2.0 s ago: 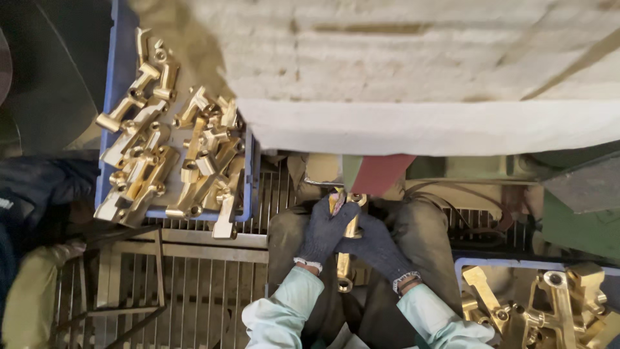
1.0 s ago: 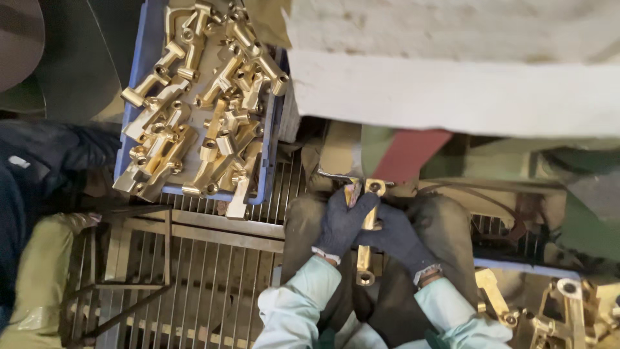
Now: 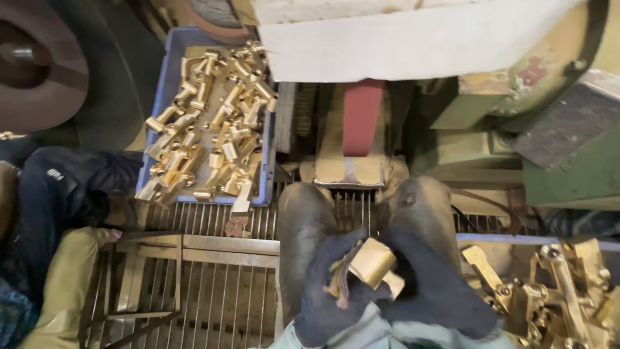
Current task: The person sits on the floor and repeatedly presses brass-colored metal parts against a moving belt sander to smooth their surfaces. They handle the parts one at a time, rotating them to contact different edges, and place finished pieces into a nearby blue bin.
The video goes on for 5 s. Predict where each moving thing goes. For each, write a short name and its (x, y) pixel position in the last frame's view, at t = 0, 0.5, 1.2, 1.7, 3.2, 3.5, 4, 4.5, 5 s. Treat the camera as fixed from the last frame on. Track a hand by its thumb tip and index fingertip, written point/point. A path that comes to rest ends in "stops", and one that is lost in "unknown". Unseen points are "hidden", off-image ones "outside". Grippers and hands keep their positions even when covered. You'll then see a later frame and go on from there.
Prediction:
brass faucet body: (378, 269) (378, 263) (364, 220) (362, 210) (356, 222) (359, 211) (364, 206) (366, 222) (365, 211)
folded multicolored rag: (341, 278) (309, 229) (342, 179) (341, 178) (330, 182) (334, 180) (337, 179) (337, 214) (343, 186)
left hand: (386, 293)/(356, 243) (322, 229)/(320, 216) (354, 187)/(358, 180) (351, 178)/(357, 187) (345, 186)/(349, 181) (346, 180)/(353, 185) (348, 179)/(357, 182) (351, 216)/(350, 191) (358, 196)/(352, 177)
right hand: (384, 308)/(385, 236) (366, 298)/(370, 261) (350, 238)/(353, 204) (352, 214)/(349, 206) (344, 238)/(346, 211) (348, 217)/(346, 209) (353, 205)/(351, 200) (359, 242)/(358, 209) (349, 237)/(350, 213)

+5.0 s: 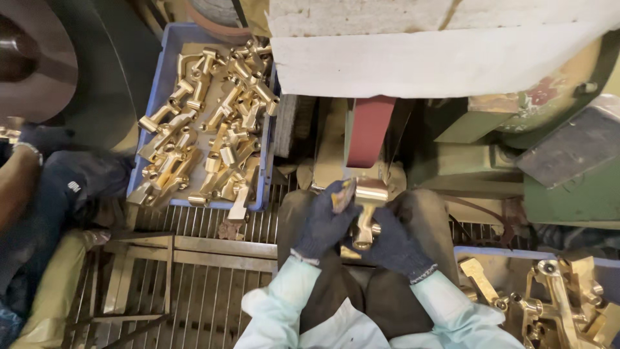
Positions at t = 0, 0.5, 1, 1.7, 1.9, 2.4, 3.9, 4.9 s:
brass faucet body: (364, 222) (362, 215) (378, 276) (381, 273) (369, 263) (371, 242) (356, 220) (354, 221)
folded multicolored rag: (343, 196) (338, 185) (346, 248) (300, 278) (324, 248) (348, 223) (331, 192) (329, 190)
left hand: (358, 207)/(352, 187) (351, 184)/(351, 196) (372, 288)/(372, 250) (320, 273)/(308, 256) (352, 281)/(342, 243) (367, 240)/(363, 203) (344, 199)/(347, 198) (341, 185)/(347, 192)
right hand: (347, 247)/(348, 223) (356, 217)/(353, 211) (379, 302)/(372, 256) (372, 304)/(370, 275) (360, 293)/(374, 258) (358, 263)/(361, 250) (344, 226)/(339, 218) (339, 232)/(338, 231)

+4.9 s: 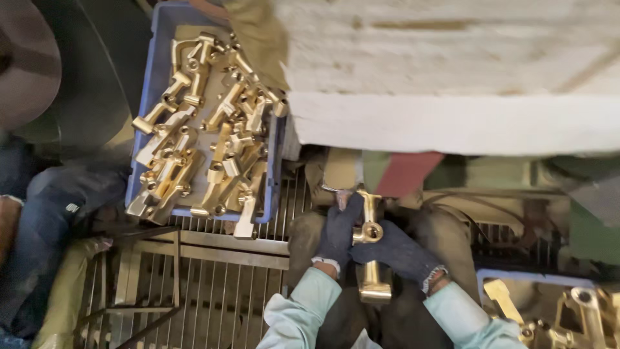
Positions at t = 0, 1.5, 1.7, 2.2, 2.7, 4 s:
brass faucet body: (371, 238) (373, 247) (374, 240) (387, 283) (393, 292) (429, 206)
folded multicolored rag: (343, 200) (351, 202) (347, 199) (321, 240) (313, 275) (366, 213)
left hand: (357, 197)/(363, 202) (369, 205)/(367, 207) (360, 201)/(356, 204) (324, 237)/(328, 231) (340, 304)/(325, 263) (378, 207)/(382, 200)
right hand: (355, 253)/(353, 248) (358, 270)/(354, 229) (358, 257)/(354, 245) (379, 299)/(376, 267) (423, 324)/(419, 275) (479, 194)/(466, 193)

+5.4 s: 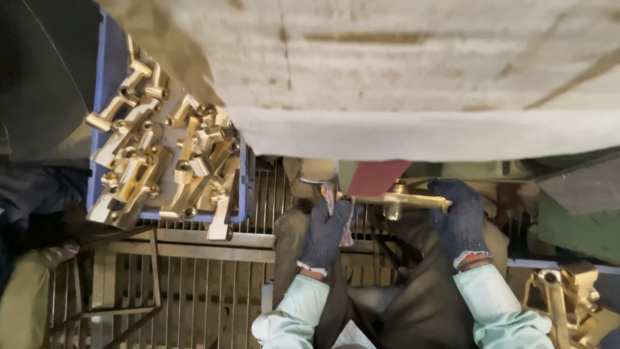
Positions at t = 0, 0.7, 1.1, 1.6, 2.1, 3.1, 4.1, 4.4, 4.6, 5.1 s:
brass faucet body: (395, 200) (417, 276) (438, 329) (420, 234) (397, 196) (374, 199) (373, 195) (396, 198) (399, 198) (378, 198)
folded multicolored rag: (335, 207) (323, 255) (326, 296) (342, 239) (338, 206) (318, 210) (318, 208) (339, 208) (343, 207) (325, 208)
left hand: (346, 205)/(347, 204) (344, 302)/(343, 245) outside/(359, 287) (364, 254)/(368, 223) (347, 198)/(350, 193) (322, 202)/(328, 203) (322, 197)/(328, 202) (344, 198)/(349, 198) (348, 197)/(353, 197) (328, 199)/(334, 202)
right hand: (437, 201)/(433, 185) (462, 274)/(477, 270) (479, 332)/(514, 342) (485, 230)/(474, 226) (451, 184)/(437, 179) (416, 198)/(412, 185) (424, 184)/(414, 178) (439, 199)/(434, 184) (444, 201)/(441, 184) (422, 199)/(425, 192)

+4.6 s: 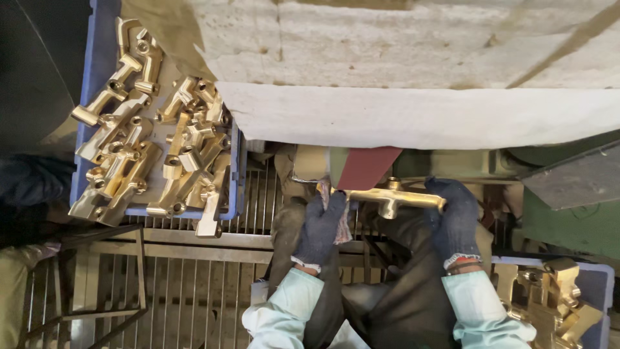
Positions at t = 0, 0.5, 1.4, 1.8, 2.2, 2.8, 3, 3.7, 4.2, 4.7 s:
brass faucet body: (389, 197) (368, 197) (422, 293) (432, 346) (401, 278) (360, 198) (368, 196) (363, 317) (414, 289) (399, 202)
folded multicolored rag: (333, 206) (315, 207) (326, 260) (319, 298) (307, 261) (298, 213) (310, 211) (306, 257) (327, 267) (335, 210)
left hand: (339, 196)/(343, 196) (318, 197)/(325, 201) (343, 306)/(350, 255) (337, 348)/(345, 291) (327, 300)/(331, 245) (308, 206)/(310, 214) (318, 200)/(319, 201) (319, 294)/(320, 257) (353, 311)/(355, 259) (349, 209)/(353, 194)
right hand: (433, 201)/(431, 184) (411, 199)/(414, 192) (458, 293)/(479, 292) outside (460, 287)/(471, 277) (401, 195)/(393, 181) (417, 183)/(402, 180) (365, 328)/(351, 294) (462, 295)/(465, 272) (452, 190)/(442, 183)

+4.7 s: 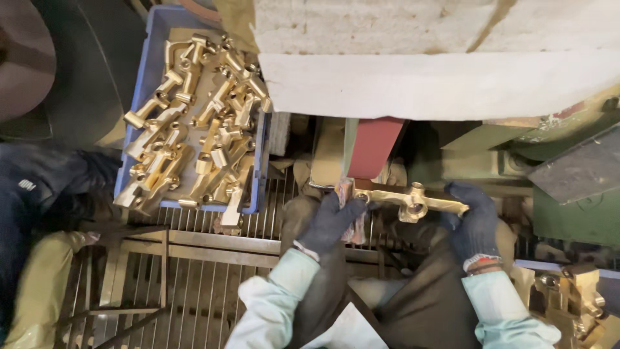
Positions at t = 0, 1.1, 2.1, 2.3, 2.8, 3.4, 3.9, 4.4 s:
brass faucet body: (411, 201) (403, 200) (398, 197) (405, 207) (438, 297) (405, 196) (380, 199) (381, 200)
folded multicolored rag: (350, 206) (347, 207) (344, 205) (338, 207) (335, 261) (343, 206) (323, 208) (325, 209)
left hand: (363, 203)/(367, 191) (355, 201)/(357, 198) (351, 198)/(354, 197) (354, 214)/(352, 191) (357, 307)/(361, 257) (354, 197)/(355, 188) (330, 202)/(331, 201) (331, 200)/(334, 198)
right hand: (464, 191)/(454, 185) (447, 193)/(442, 185) (439, 191)/(438, 181) (456, 196)/(456, 188) (498, 312)/(508, 301) (452, 181)/(442, 180) (429, 184)/(418, 181) (433, 186)/(429, 193)

